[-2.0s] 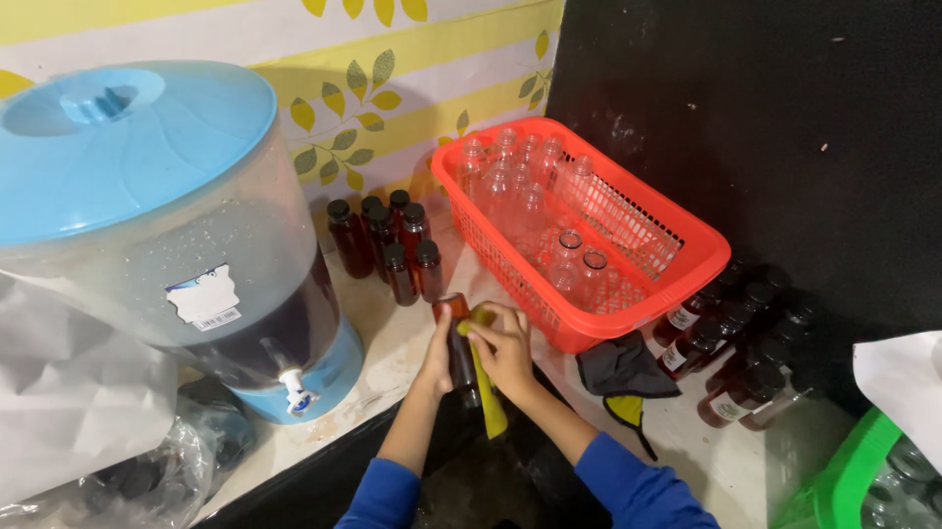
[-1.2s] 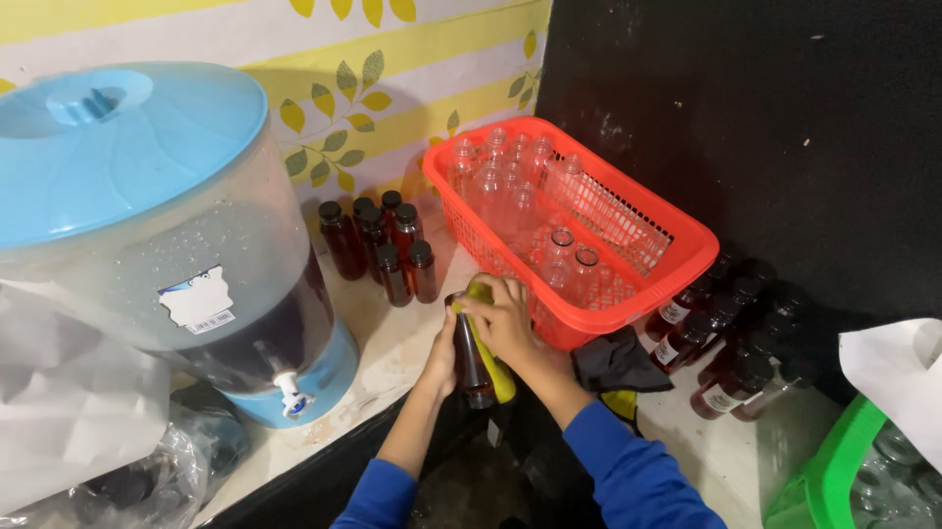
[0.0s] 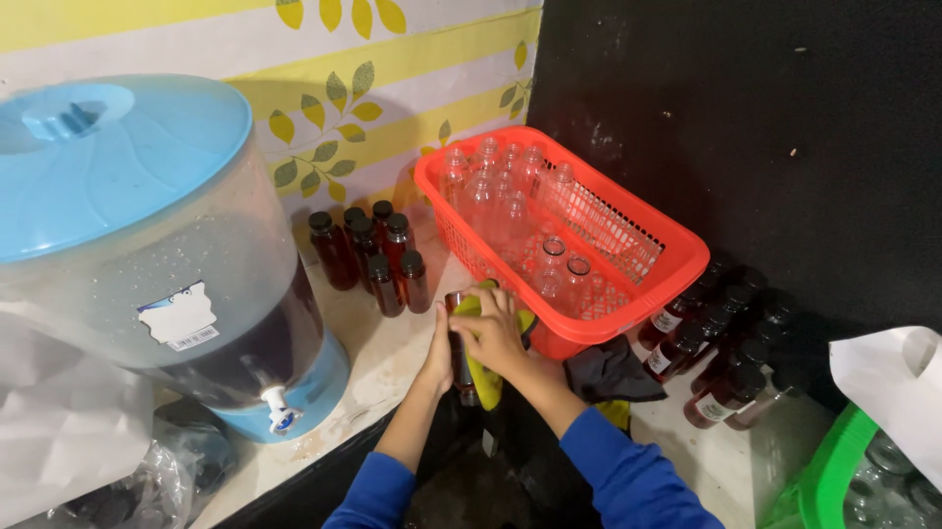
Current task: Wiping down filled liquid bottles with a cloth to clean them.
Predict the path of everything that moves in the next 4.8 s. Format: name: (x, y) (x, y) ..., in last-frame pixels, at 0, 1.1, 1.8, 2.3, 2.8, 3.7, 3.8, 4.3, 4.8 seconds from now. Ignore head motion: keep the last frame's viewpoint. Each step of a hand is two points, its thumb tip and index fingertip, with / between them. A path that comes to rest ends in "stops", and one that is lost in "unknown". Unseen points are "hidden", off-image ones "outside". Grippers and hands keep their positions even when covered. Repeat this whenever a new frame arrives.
dark red filled bottle with black cap: (462, 350) (445, 344) (450, 366) (435, 359) (445, 372) (439, 353) (438, 348) (456, 353) (464, 349)
yellow cloth with black trim: (483, 353) (468, 374) (465, 348) (465, 377) (462, 375) (465, 379) (464, 371) (478, 359) (493, 369)
left hand: (440, 284)/(467, 299) (429, 301)/(435, 303) (460, 321)/(452, 314) (439, 317)/(434, 321) (442, 325)/(447, 328) (442, 314)/(439, 320) (435, 307)/(437, 316) (438, 291)/(465, 306) (451, 304)/(447, 306)
right hand: (455, 327)/(451, 324) (447, 365)/(434, 360) (448, 306)/(443, 295) (449, 378)/(448, 367) (451, 357)/(433, 352) (463, 361)/(452, 348) (462, 375)/(447, 367) (449, 325)/(444, 323) (473, 314)/(475, 310)

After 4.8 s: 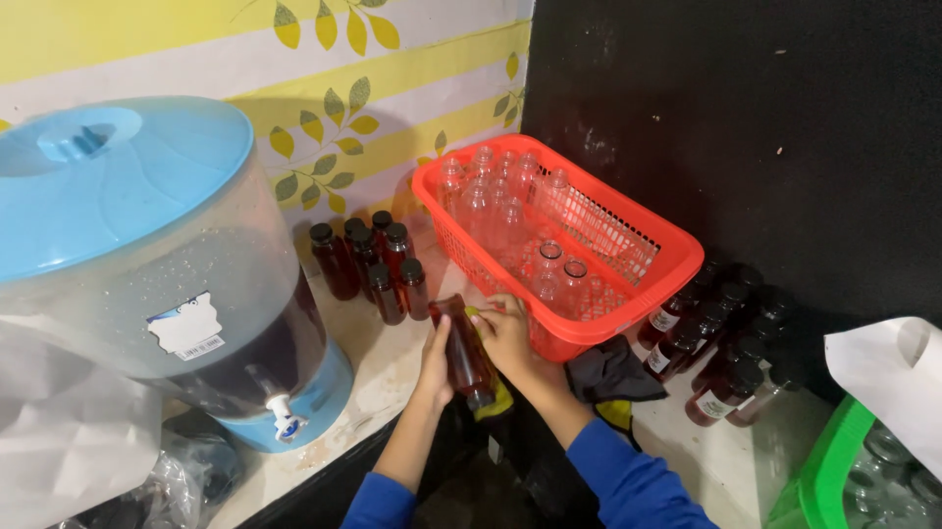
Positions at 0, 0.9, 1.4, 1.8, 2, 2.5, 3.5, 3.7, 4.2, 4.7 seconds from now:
yellow cloth with black trim: (493, 370) (494, 362) (484, 357) (480, 340) (470, 360) (468, 351) (470, 370) (481, 362) (484, 362) (478, 348)
left hand: (449, 307)/(447, 310) (444, 307)/(455, 314) (463, 321)/(469, 322) (450, 314)/(454, 314) (432, 307)/(442, 308) (427, 298)/(456, 315) (432, 311)/(440, 318) (443, 312)/(456, 319) (464, 317)/(466, 317) (443, 298)/(444, 310)
right hand: (472, 317)/(474, 314) (456, 319)/(451, 314) (473, 316)/(466, 290) (469, 323)/(465, 311) (462, 365)/(459, 352) (442, 315)/(445, 307) (456, 370)/(449, 363) (460, 332)/(451, 323) (474, 314)/(478, 308) (471, 372)/(460, 358)

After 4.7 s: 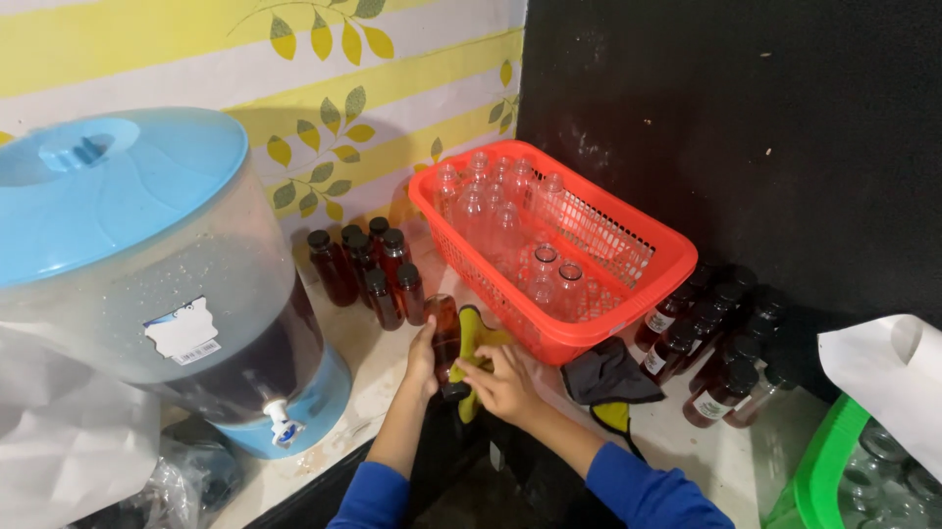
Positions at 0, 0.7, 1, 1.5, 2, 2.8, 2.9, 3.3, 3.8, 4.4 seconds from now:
dark red filled bottle with black cap: (447, 345) (459, 360) (453, 366) (453, 374) (455, 370) (451, 331) (447, 332) (442, 336) (443, 341) (444, 348)
yellow cloth with black trim: (473, 354) (483, 353) (475, 360) (474, 355) (478, 380) (467, 348) (466, 354) (459, 353) (462, 360) (462, 364)
left hand: (437, 305)/(440, 317) (473, 335)/(460, 333) (461, 347)/(459, 345) (453, 339)/(449, 336) (452, 325)/(457, 332) (457, 343)/(440, 315) (453, 348)/(439, 316) (449, 351)/(435, 320) (448, 357)/(436, 324) (449, 362)/(441, 330)
right hand: (465, 378)/(455, 364) (462, 306)/(459, 298) (466, 314)/(468, 313) (471, 365)/(471, 364) (467, 359)/(455, 354) (460, 318)/(464, 315) (450, 325)/(451, 321) (450, 325)/(457, 321) (445, 322)/(448, 317) (443, 346)/(449, 342)

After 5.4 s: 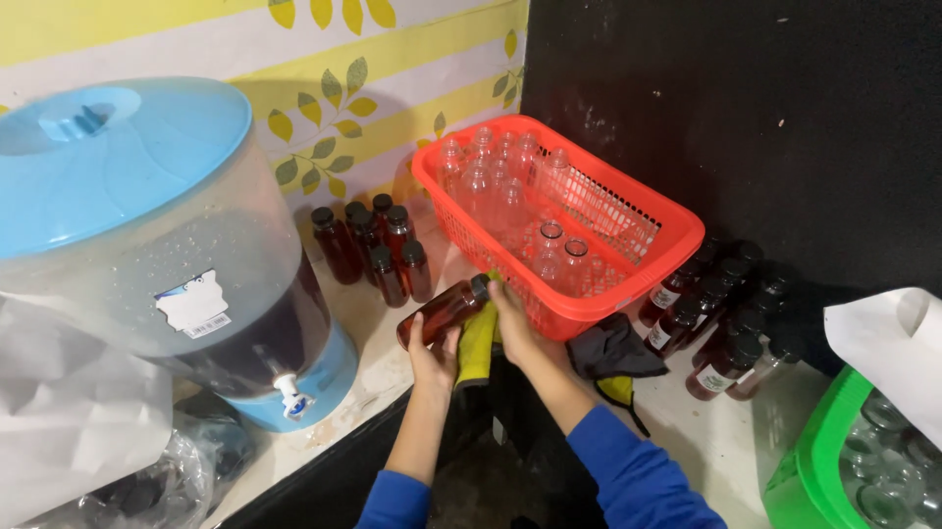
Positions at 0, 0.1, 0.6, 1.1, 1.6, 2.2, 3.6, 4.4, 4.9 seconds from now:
dark red filled bottle with black cap: (445, 312) (448, 310) (475, 308) (456, 315) (451, 316) (457, 321) (445, 303) (450, 293) (457, 302)
yellow cloth with black trim: (477, 336) (479, 339) (498, 325) (474, 316) (476, 326) (479, 321) (475, 326) (474, 335) (488, 361)
left hand: (417, 307)/(424, 322) (421, 305)/(420, 328) (492, 345)/(424, 275) (476, 329)/(457, 298) (479, 322)/(460, 301) (482, 309)/(459, 296) (467, 290)/(440, 276) (478, 289)/(446, 279) (483, 295)/(450, 280)
right hand: (489, 273)/(495, 270) (454, 295)/(485, 273) (461, 313)/(468, 275) (444, 321)/(455, 280) (468, 298)/(468, 287) (481, 309)/(476, 295) (471, 295)/(472, 287) (474, 320)/(478, 313) (480, 319)/(475, 311)

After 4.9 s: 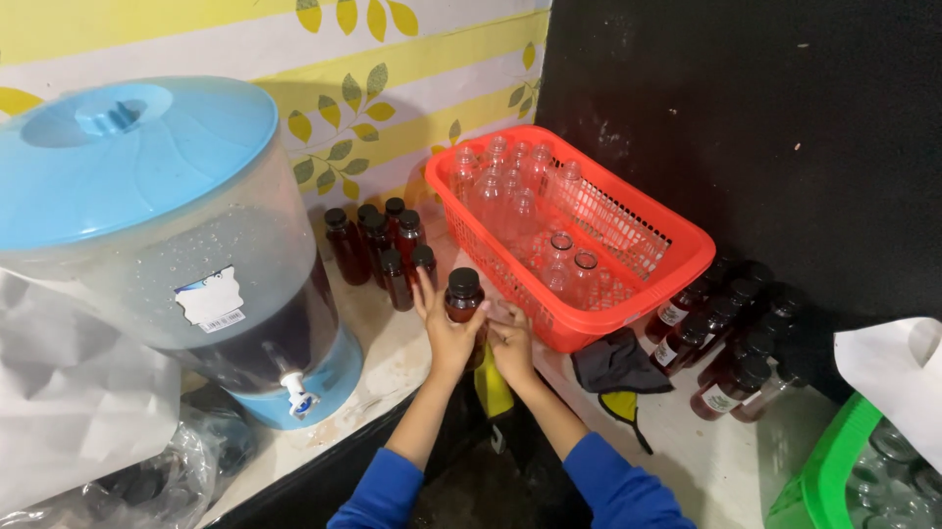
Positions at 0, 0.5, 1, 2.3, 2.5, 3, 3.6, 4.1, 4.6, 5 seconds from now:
dark red filled bottle with black cap: (465, 310) (464, 318) (457, 312) (446, 324) (447, 330) (435, 329) (456, 322) (454, 340) (444, 316) (452, 307)
yellow cloth with black trim: (492, 370) (488, 342) (476, 368) (471, 358) (469, 359) (465, 331) (478, 356) (468, 336) (473, 357) (473, 340)
left hand: (491, 304)/(459, 287) (487, 304)/(461, 282) (479, 301)/(450, 283) (425, 291)/(432, 292) (431, 295)/(434, 294) (421, 298)/(425, 298) (448, 292)/(443, 291) (462, 283)/(458, 283) (456, 286)/(441, 281) (447, 276)/(441, 277)
right hand: (486, 328)/(481, 319) (487, 315)/(492, 304) (480, 345)/(485, 335) (466, 357)/(467, 346) (456, 345)/(456, 331) (441, 356)/(431, 346) (450, 361)/(447, 354) (461, 295)/(458, 291) (470, 329)/(472, 318) (465, 334)/(447, 328)

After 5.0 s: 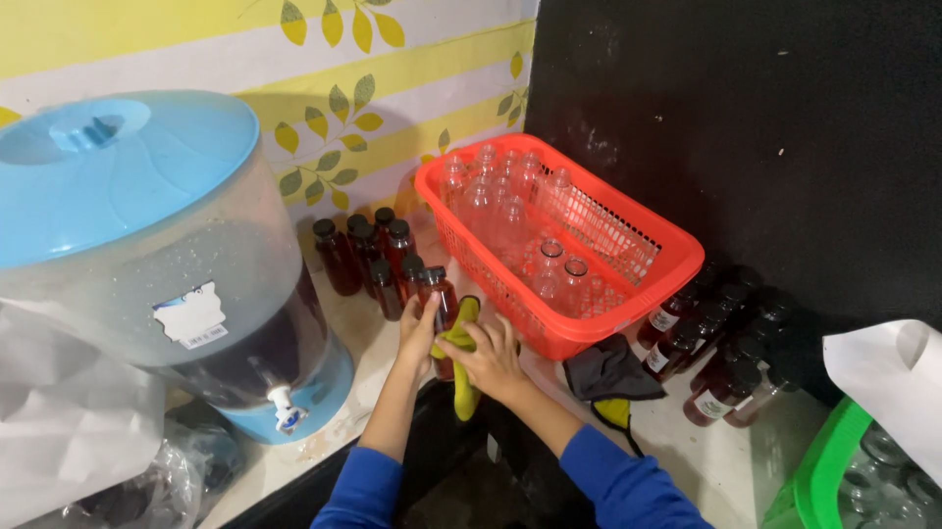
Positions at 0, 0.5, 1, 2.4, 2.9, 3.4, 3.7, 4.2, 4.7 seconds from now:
yellow cloth with black trim: (464, 354) (464, 348) (472, 317) (468, 333) (467, 336) (466, 334) (452, 311) (452, 322) (461, 320)
left hand: (436, 290)/(431, 290) (433, 281)/(435, 289) (476, 321)/(446, 301) (458, 314)/(440, 298) (454, 313)/(440, 299) (459, 311)/(440, 300) (453, 314)/(431, 301) (446, 323)/(427, 311) (456, 325)/(439, 307)
right hand: (456, 348)/(437, 342) (450, 314)/(435, 307) (457, 295)/(456, 291) (456, 295)/(455, 286) (453, 284)/(452, 284) (454, 278)/(453, 279) (447, 310)/(446, 304) (435, 305)/(440, 300) (449, 319)/(451, 314)

